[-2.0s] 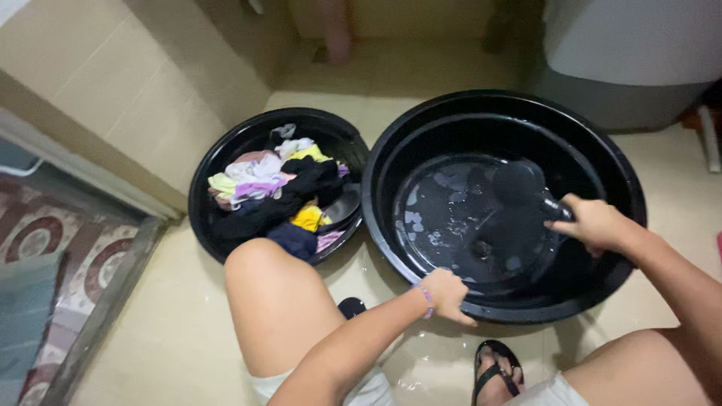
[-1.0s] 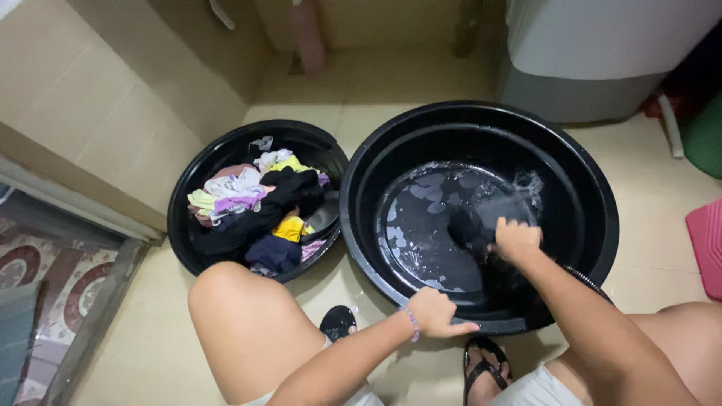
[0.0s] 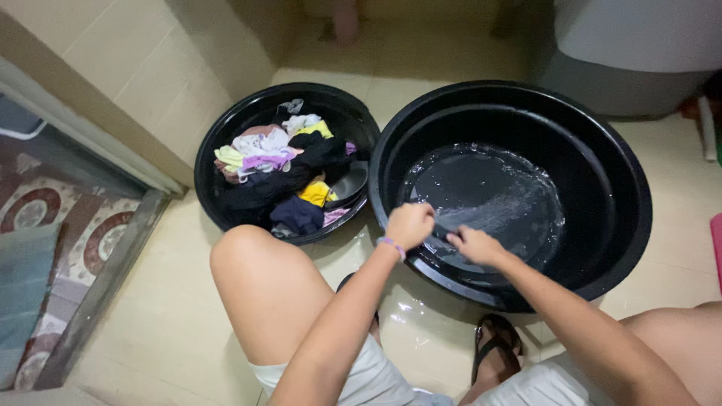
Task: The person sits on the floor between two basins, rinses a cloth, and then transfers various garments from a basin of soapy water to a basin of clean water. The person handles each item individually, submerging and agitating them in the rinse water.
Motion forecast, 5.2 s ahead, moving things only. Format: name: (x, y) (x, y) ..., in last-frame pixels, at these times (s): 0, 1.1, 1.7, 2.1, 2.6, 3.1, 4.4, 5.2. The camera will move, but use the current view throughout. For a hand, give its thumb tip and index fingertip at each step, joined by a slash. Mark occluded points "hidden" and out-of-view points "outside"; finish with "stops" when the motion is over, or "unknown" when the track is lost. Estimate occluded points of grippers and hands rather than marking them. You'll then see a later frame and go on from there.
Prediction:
black handheld shower head: (434, 229) (421, 238) (425, 245) (435, 237) (432, 242) hidden hidden hidden
black garment: (291, 175) (306, 166) (353, 119) (487, 207) (459, 203) stops
light pink garment with hearts: hidden hidden hidden (312, 161) (312, 161) (300, 161) (299, 138) (530, 162)
left hand: (429, 218)/(433, 216) (318, 189)/(303, 163) (307, 70)/(318, 64) (488, 190)/(489, 183) (407, 182)/(408, 176) (302, 181)/(303, 175) (301, 114)/(293, 113) (486, 139)/(464, 83)
right hand: (447, 242)/(458, 235) (437, 256)/(435, 237) (440, 264)/(437, 238) (441, 260)/(439, 239) (444, 258)/(454, 247) (413, 189)/(403, 185) (415, 178)/(404, 171) (591, 122)/(539, 124)

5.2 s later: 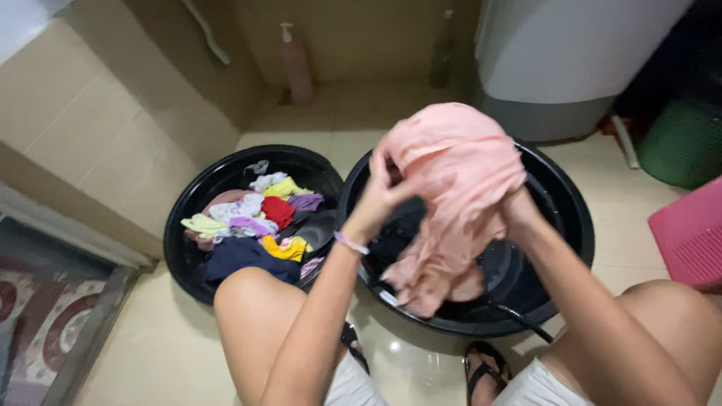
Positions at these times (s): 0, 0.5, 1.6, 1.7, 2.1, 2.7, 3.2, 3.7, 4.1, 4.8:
light pink garment with hearts: (451, 197) (485, 212) (472, 189) (473, 186) (484, 178) (456, 234) (442, 239) stops
bright yellow printed underwear: (284, 247) (284, 247) (284, 247) (284, 247) (284, 247) (284, 247) (284, 247) (276, 250) (295, 174) (431, 201)
left hand: (420, 182)/(395, 140) (447, 210)/(454, 207) (379, 147)/(378, 143) (392, 144)/(383, 141) (391, 115)/(382, 96) (403, 271)/(406, 261) (364, 224)/(362, 219) (296, 265)/(287, 243) (309, 177)/(304, 191) (396, 189)/(391, 189)
right hand: (500, 159)/(464, 165) (516, 194)/(511, 172) (576, 164)/(579, 167) (593, 160)/(591, 158) (586, 144)/(612, 126) (473, 251)/(472, 233) (400, 251)/(395, 247) (369, 244)/(362, 244) (372, 225)/(364, 224) (482, 199)/(493, 191)

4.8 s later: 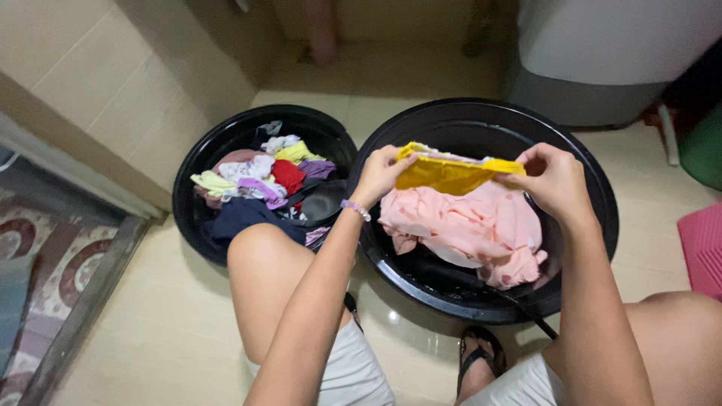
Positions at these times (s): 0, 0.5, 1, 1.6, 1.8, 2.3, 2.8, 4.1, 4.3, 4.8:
bright yellow printed underwear: (453, 170) (488, 189) (471, 184) (463, 187) (443, 203) (428, 211) stops
navy blue garment: (250, 220) (250, 220) (250, 220) (250, 220) (250, 220) (235, 224) (241, 227) (516, 184) (498, 210) (512, 180)
left hand: (415, 157)/(410, 156) (405, 145)/(408, 152) (415, 167)/(411, 155) (424, 193)/(420, 172) (415, 222)/(405, 212) (288, 213)/(266, 209) (284, 208)/(274, 212) (426, 163)/(422, 161) (421, 155)/(412, 167) (411, 158)/(409, 155)
right hand: (507, 175)/(520, 168) (532, 173)/(522, 188) (514, 204)/(520, 177) (489, 201)/(493, 194) (456, 228)/(457, 224) (377, 213)/(371, 207) (377, 224)/(370, 216) (564, 169)/(590, 163) (580, 193)/(610, 209) (620, 129)/(618, 121)

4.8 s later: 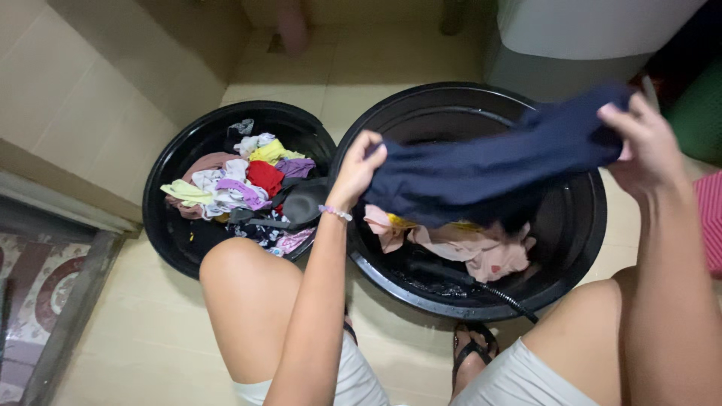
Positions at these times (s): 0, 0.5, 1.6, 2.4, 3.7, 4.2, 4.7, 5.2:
navy blue garment: (491, 167) (472, 182) stops
white printed underwear with purple trim: hidden hidden (225, 172) (334, 112) (470, 192) (462, 204) (478, 116) (436, 195)
left hand: (385, 148)/(383, 145) (374, 190)/(363, 191) (252, 187)/(249, 172) (320, 117)/(311, 110) (380, 190)/(376, 177) (392, 156)/(383, 164) (386, 103)/(398, 97) (368, 174)/(366, 157)
right hand: (600, 105)/(597, 96) (528, 181)/(541, 167) (378, 192)/(372, 189) (401, 147)/(399, 117) (520, 150)/(554, 158) (522, 175)/(530, 164) (561, 124)/(559, 110) (453, 211)/(453, 201)

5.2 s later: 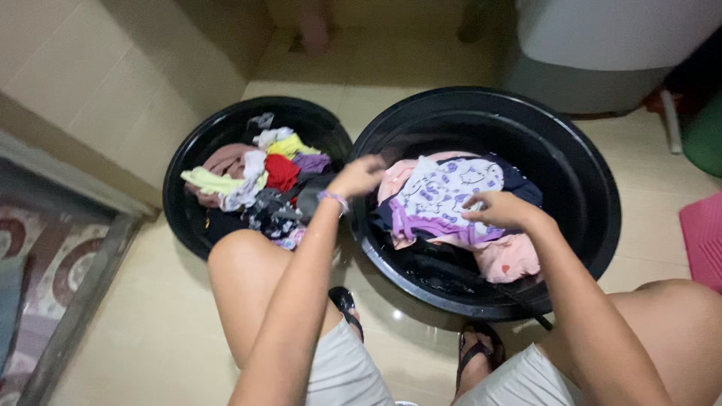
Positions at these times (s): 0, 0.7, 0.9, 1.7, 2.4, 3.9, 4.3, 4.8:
dark gray bra: (312, 194) (315, 193) (311, 190) (454, 167) (521, 216) stops
black floral garment: (271, 215) (271, 215) (271, 215) (271, 215) (271, 215) (252, 220) (429, 165) (500, 182)
left hand: (383, 176)/(382, 159) (278, 215)/(267, 207) (289, 186)/(281, 186) (449, 138)/(465, 139) (384, 171)/(387, 173) (277, 186)/(270, 190) (429, 156)/(422, 152) (430, 176)/(430, 178)
right hand: (465, 218)/(466, 208) (388, 206)/(382, 205) (384, 205)/(379, 201) (441, 165)/(445, 150) (497, 175)/(500, 158) (368, 217)/(364, 211) (395, 192)/(401, 169) (513, 159)/(499, 165)

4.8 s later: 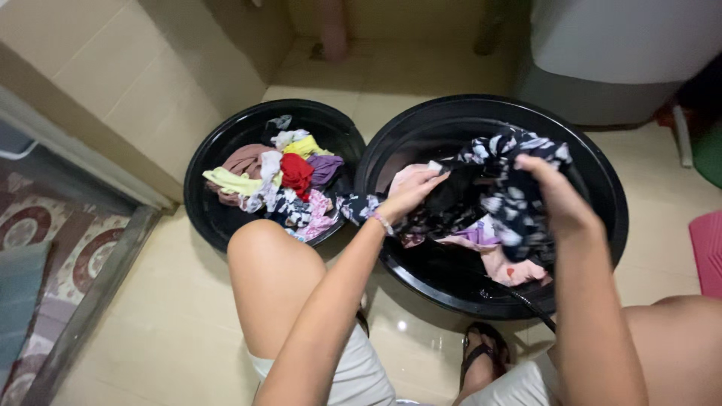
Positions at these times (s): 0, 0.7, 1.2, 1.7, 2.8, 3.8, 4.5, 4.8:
black floral garment: (510, 186) (503, 155) (491, 197) (504, 195) stops
red garment with yellow print: (297, 175) (297, 175) (297, 175) (297, 175) (297, 148) (494, 184) (507, 206) (490, 200)
left hand: (443, 178)/(442, 180) (478, 35)/(478, 42) (415, 178)/(417, 167) (287, 185)/(280, 177) (283, 140)/(283, 150) (488, 222)/(478, 139) (436, 162)/(442, 158) (445, 173)/(429, 156)
right hand: (523, 161)/(510, 168) (605, 142)/(597, 152) (554, 192)/(578, 172) (412, 185)/(405, 179) (398, 191)/(391, 189) (531, 178)/(557, 123) (541, 192)/(555, 183) (572, 171)/(584, 170)

